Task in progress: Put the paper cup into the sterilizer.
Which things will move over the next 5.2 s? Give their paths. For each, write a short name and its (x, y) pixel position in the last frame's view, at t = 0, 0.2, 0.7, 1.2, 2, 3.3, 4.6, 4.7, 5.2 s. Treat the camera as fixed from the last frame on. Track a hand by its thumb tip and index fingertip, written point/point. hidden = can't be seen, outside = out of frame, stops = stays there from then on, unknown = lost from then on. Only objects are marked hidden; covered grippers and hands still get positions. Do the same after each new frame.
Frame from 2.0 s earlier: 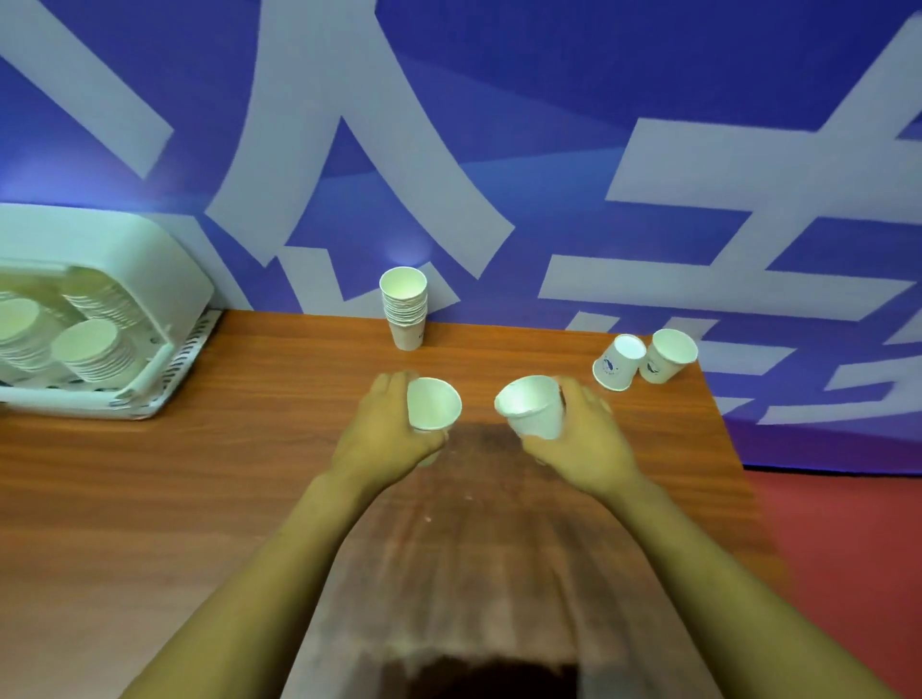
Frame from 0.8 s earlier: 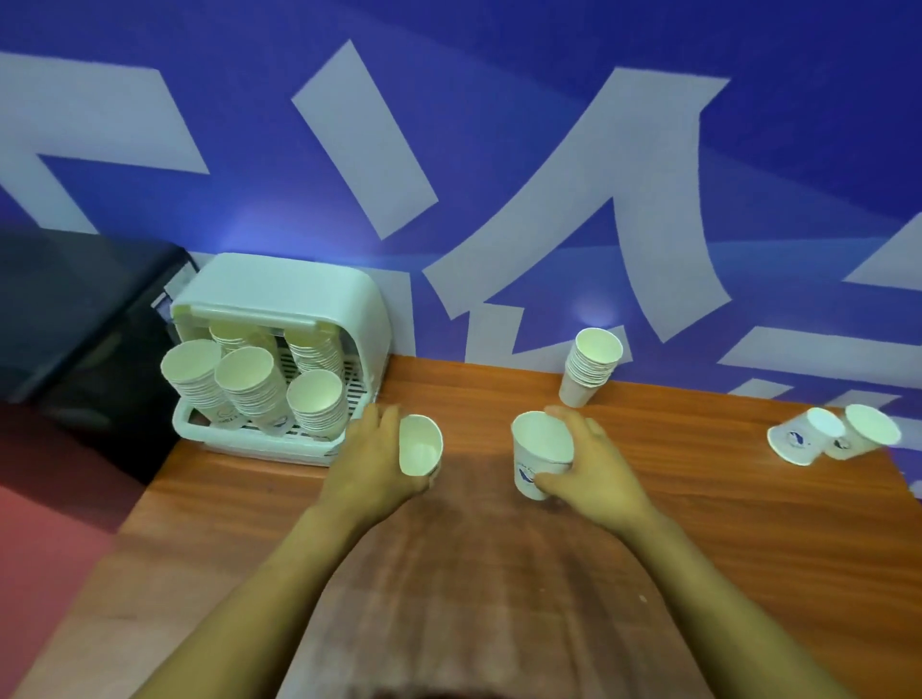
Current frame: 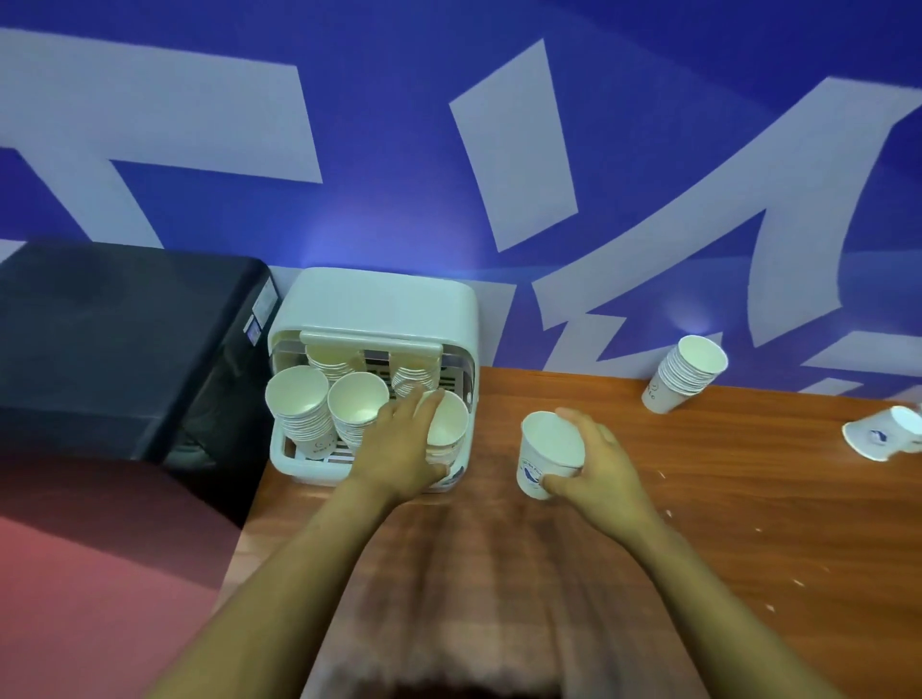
white paper cup: (547, 453) (524, 446) (445, 411) (429, 409) (468, 433) hidden hidden hidden hidden
white paper cup: (882, 434) (882, 434) (882, 434) (882, 434) (882, 434) (882, 434) (889, 453) (901, 459) (863, 502)
left hand: (450, 464)/(438, 385) (440, 456)/(424, 373) (408, 462)/(386, 381) (399, 465)/(375, 384) (636, 514)/(617, 445) outside/(898, 451) (920, 457)/(888, 423) outside/(899, 432) (906, 541)/(860, 482)
right hand: (546, 481)/(554, 408) (523, 473)/(531, 398) (437, 444)/(459, 366) (424, 436)/(450, 361) (686, 567)/(666, 516) outside outside outside outside

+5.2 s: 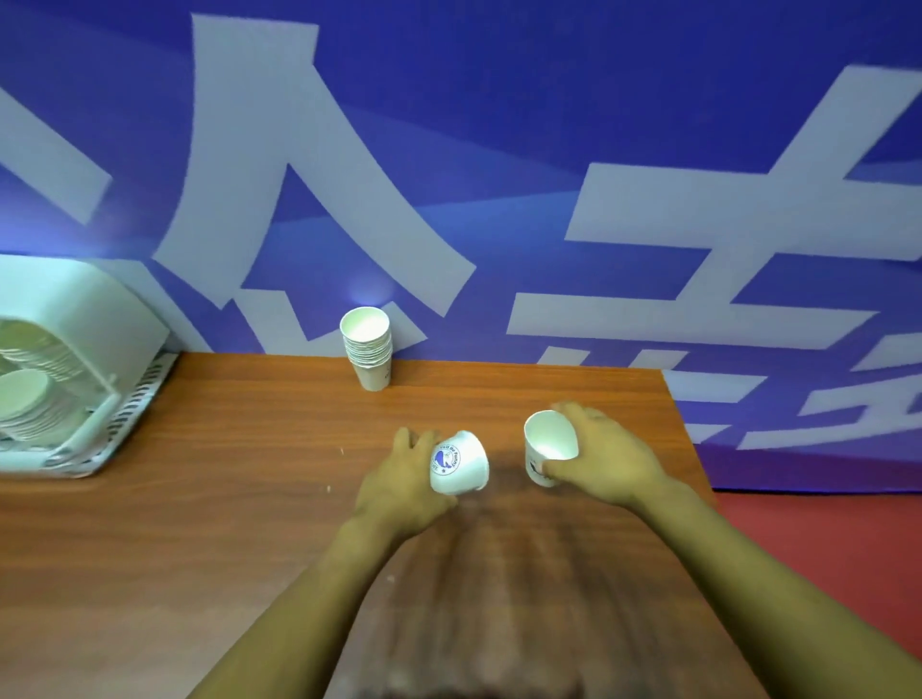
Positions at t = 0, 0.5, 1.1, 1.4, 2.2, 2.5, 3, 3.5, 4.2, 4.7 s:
white paper cup: (458, 463) (251, 470) (123, 457) (6, 415) (31, 384) (1, 393) hidden hidden hidden hidden
white paper cup: (549, 445) (315, 480) (238, 464) (110, 424) (58, 425) outside outside outside hidden hidden
stack of paper cups: (35, 408) (35, 408) (35, 408) (35, 408) (35, 408) (35, 408) (35, 408) (21, 411) (54, 375) (48, 371)
left hand: (457, 497)/(443, 441) (220, 519)/(216, 450) (79, 500)/(70, 436) outside outside outside outside outside outside/(20, 357) outside
right hand: (537, 464)/(548, 405) (290, 502)/(322, 430) (208, 484)/(245, 418) (66, 445)/(126, 388) (16, 438)/(84, 384) outside/(11, 334) outside outside/(34, 393) (1, 409)/(40, 363) (27, 435)/(70, 406)

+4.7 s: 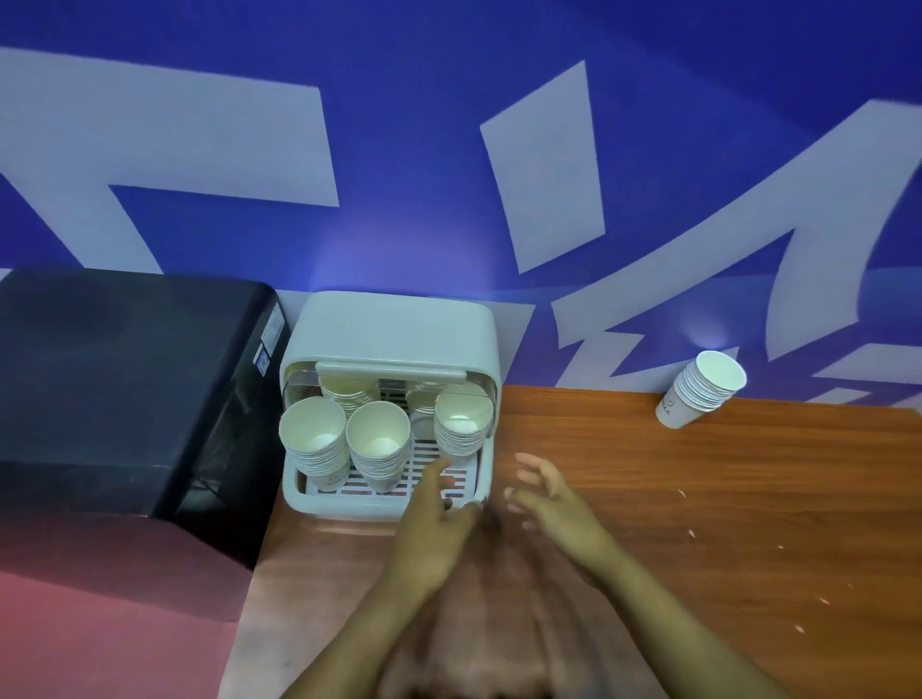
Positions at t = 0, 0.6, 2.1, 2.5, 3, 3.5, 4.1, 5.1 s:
stack of paper cups: (700, 389) (700, 389) (683, 432) (587, 470) (455, 451) (443, 472) stops
stack of paper cups: (462, 422) (462, 422) (462, 422) (462, 422) (462, 422) (462, 422) (462, 422) (436, 396)
left hand: (484, 505)/(464, 458) (680, 466)/(658, 417) (707, 465)/(682, 413) (606, 510)/(593, 450) (454, 495)/(446, 429) (448, 509)/(440, 451) (435, 417)/(437, 385) (424, 416)/(415, 400)
right hand: (507, 492)/(511, 458) (722, 468)/(718, 440) (702, 469)/(695, 418) (600, 520)/(600, 449) (450, 497)/(471, 435) (437, 521)/(449, 466) (451, 473)/(460, 420) (418, 440)/(420, 401)

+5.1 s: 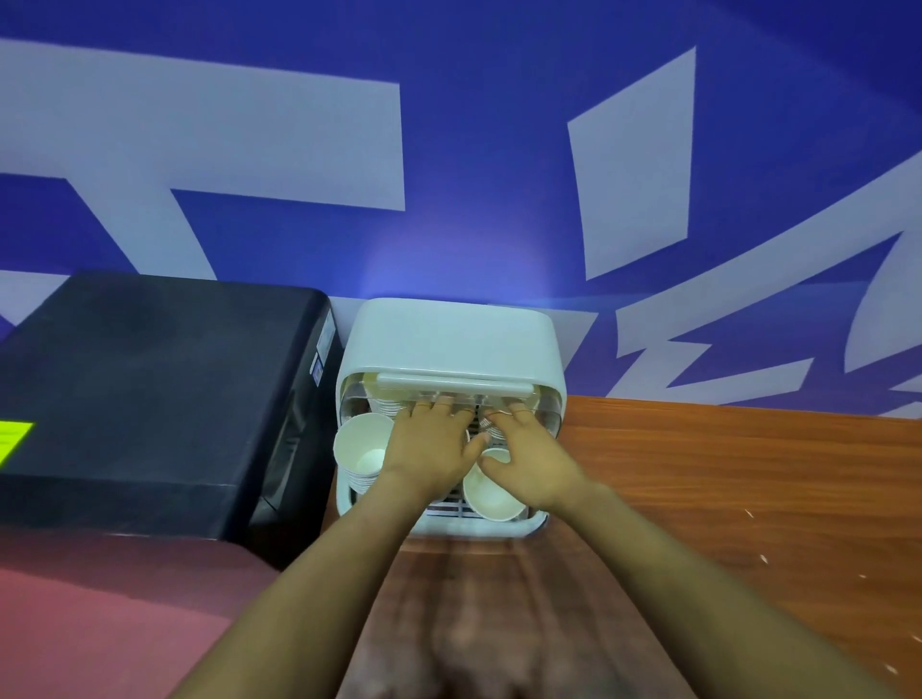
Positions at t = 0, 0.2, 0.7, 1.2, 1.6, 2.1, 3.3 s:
stack of paper cups: (493, 487) (493, 487) (498, 454) (502, 448) (506, 449) (510, 449) (515, 450)
stack of paper cups: (435, 452) (435, 452) (454, 440) (448, 453) stops
stack of paper cups: (362, 450) (362, 450) (362, 450) (374, 447) (383, 436) stops
clear sterilizer lid with white handle: (454, 386) (454, 386) (454, 386) (454, 386) (454, 386) (454, 386) (455, 474)
left hand: (485, 431)/(472, 412) (465, 468)/(464, 416) (453, 468)/(465, 410) (373, 513)/(384, 463) (379, 458)/(400, 437) (384, 460)/(402, 445) (400, 548)/(417, 519)
right hand: (481, 455)/(479, 413) (478, 487)/(493, 428) (486, 477)/(508, 415) (521, 494)/(518, 447) (525, 479)/(506, 466) (529, 466)/(503, 447) (509, 558)/(500, 532)

